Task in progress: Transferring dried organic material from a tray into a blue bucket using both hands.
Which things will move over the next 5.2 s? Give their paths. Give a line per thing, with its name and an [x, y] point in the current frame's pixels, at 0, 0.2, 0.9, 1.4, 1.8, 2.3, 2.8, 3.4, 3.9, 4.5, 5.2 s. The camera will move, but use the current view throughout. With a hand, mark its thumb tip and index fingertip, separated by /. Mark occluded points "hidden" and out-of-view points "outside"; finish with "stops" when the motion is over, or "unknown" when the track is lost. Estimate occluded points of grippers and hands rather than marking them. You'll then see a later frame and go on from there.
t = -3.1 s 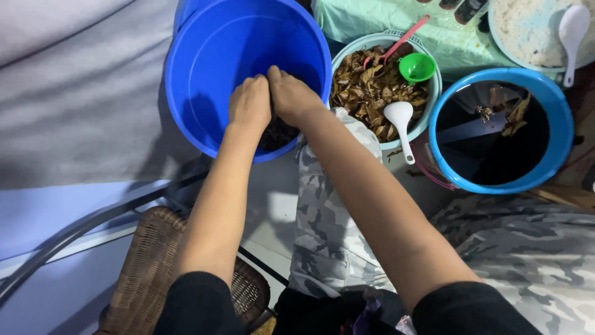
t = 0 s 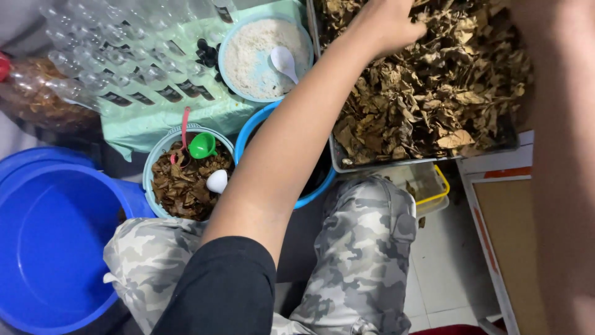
handful of dried brown leaves: hidden hidden [140, 154] [68, 222] [83, 231] [87, 238] [93, 248] [85, 244] [75, 245] [74, 245] [81, 240]
left hand: [419, 29]/outside [385, 49]/outside [142, 165]/[141, 144] [79, 232]/[22, 207] [74, 248]/[76, 234] [77, 251]/[84, 242] [81, 263]/[86, 258] [68, 244]/[68, 247] [66, 258]/[60, 233] [62, 260]/[63, 245] [79, 255]/[78, 239]

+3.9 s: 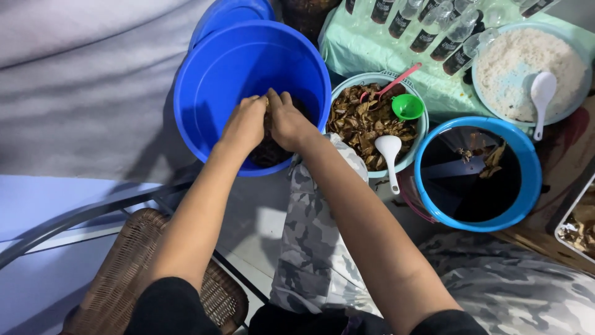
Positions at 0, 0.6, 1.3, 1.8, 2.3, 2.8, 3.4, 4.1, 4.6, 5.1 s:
left hand: [254, 118]/[264, 95] [259, 120]/[263, 107] [260, 122]/[266, 110] [259, 118]/[264, 90] [264, 113]/[268, 114] [260, 115]/[267, 106] [257, 121]/[267, 104] [256, 115]/[254, 103] [258, 119]/[262, 94] [257, 105]/[260, 89]
right hand: [277, 115]/[271, 93] [276, 110]/[273, 109] [281, 107]/[274, 111] [275, 112]/[279, 110] [287, 105]/[281, 107] [285, 108]/[280, 109] [283, 106]/[277, 103] [279, 106]/[280, 103] [288, 106]/[283, 104] [278, 102]/[275, 92]

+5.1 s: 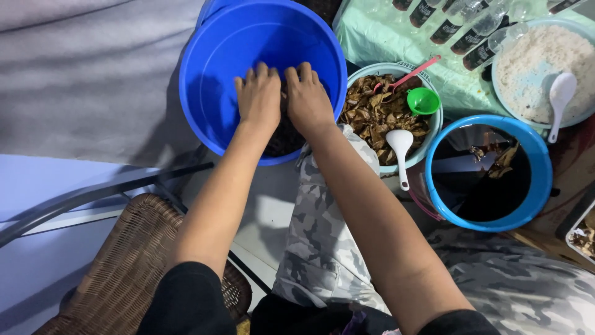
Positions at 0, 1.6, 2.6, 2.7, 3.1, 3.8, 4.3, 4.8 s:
handful of dried brown leaves: hidden outside outside outside outside [356, 61] [301, 84] [284, 96]
left hand: [268, 90]/[272, 73] outside outside outside outside [356, 57]/[365, 8] [292, 80]/[293, 85] [266, 108]/[276, 78]

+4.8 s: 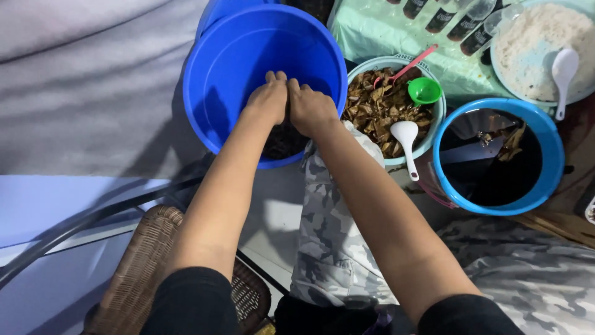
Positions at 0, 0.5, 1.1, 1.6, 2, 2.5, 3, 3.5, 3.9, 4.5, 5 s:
left hand: [270, 111]/[278, 81] [273, 106]/[285, 94] [273, 105]/[276, 106] [276, 103]/[278, 110] [277, 106]/[284, 82] [283, 97]/[289, 103] [288, 100]/[289, 109] [275, 105]/[282, 89] [270, 105]/[273, 107] [274, 100]/[281, 97] [279, 94]/[277, 105]
right hand: [297, 103]/[294, 93] [304, 94]/[301, 95] [293, 83]/[296, 89] [291, 90]/[295, 97] [294, 89]/[297, 79] [294, 86]/[298, 89] [303, 95]/[297, 95] [292, 102]/[290, 94] [297, 101]/[292, 102] [297, 104]/[287, 92] [295, 86]/[297, 90]

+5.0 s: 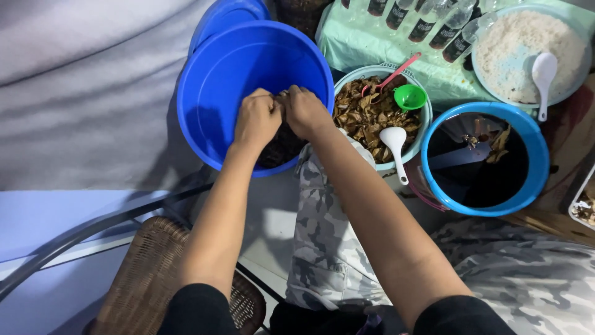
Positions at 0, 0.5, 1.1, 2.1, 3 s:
left hand: [272, 106]/[270, 116] [271, 109]/[274, 101] [265, 112]/[266, 91] [269, 110]/[270, 108] [257, 118]/[252, 78]
right hand: [287, 97]/[289, 101] [291, 101]/[288, 105] [288, 102]/[280, 91] [290, 103]/[289, 103] [287, 108]/[285, 80]

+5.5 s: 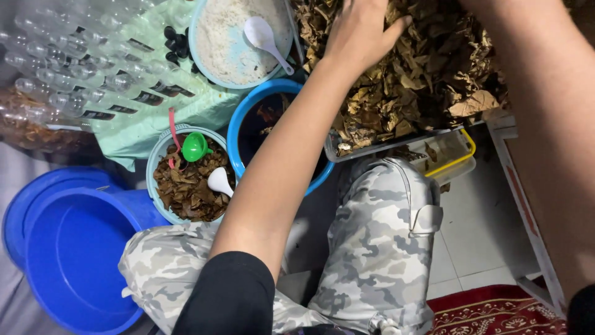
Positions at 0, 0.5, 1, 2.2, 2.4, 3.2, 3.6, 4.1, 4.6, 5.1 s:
handful of dried brown leaves: hidden hidden [230, 66] [103, 271] [97, 265] [107, 268] [104, 266] [106, 265] [94, 275] [87, 272]
left hand: [406, 20]/outside [404, 43]/outside [261, 121]/[159, 89] [125, 268]/[102, 260] [109, 269]/[92, 261] [105, 285]/[99, 272] [100, 270]/[108, 269] [88, 275]/[74, 272] [95, 278]/[92, 267] [93, 290]/[60, 268]

